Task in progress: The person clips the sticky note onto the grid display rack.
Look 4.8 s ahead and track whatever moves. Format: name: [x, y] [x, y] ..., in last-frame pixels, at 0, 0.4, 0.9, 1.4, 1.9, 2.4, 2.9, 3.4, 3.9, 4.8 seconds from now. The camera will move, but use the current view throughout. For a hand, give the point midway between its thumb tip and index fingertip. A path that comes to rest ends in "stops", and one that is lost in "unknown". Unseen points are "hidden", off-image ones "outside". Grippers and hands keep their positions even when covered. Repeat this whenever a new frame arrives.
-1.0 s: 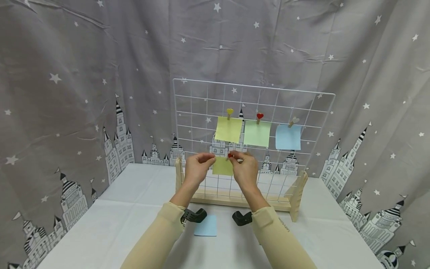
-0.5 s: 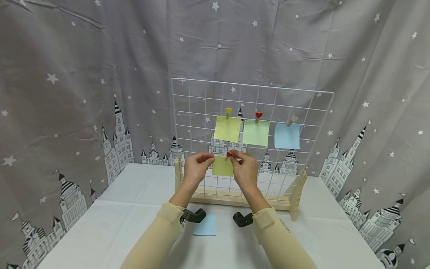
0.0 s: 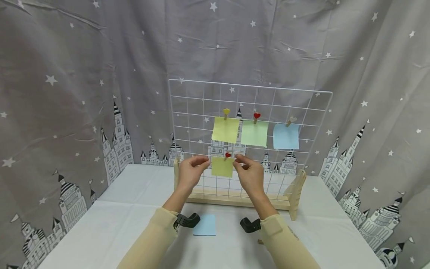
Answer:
left hand: [201, 160] [200, 164] [197, 171] [194, 181] [191, 191] [190, 198] [189, 203] [188, 205] [189, 209] [190, 214]
right hand: [226, 158] [234, 162] [247, 171] [254, 185] [260, 198] [259, 210] [258, 218] [259, 222] [258, 229] [258, 240]

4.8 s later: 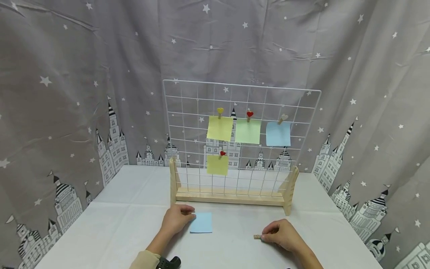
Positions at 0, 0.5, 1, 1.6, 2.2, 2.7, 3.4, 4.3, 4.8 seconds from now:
light blue sticky note: [201, 223] [201, 222] [200, 222] [204, 218] [215, 207] [227, 198] [242, 184] [248, 171] [246, 169]
wooden clothespin with green heart: [259, 237] [259, 236] [262, 229] [266, 215] [268, 201] [263, 190] [259, 175] [255, 159] [252, 157]
left hand: [187, 213] [186, 213] [186, 211] [190, 207] [200, 196] [213, 189] [226, 174] [232, 162] [231, 161]
right hand: [253, 236] [254, 235] [254, 228] [259, 211] [258, 199] [256, 189] [253, 174] [247, 158] [245, 155]

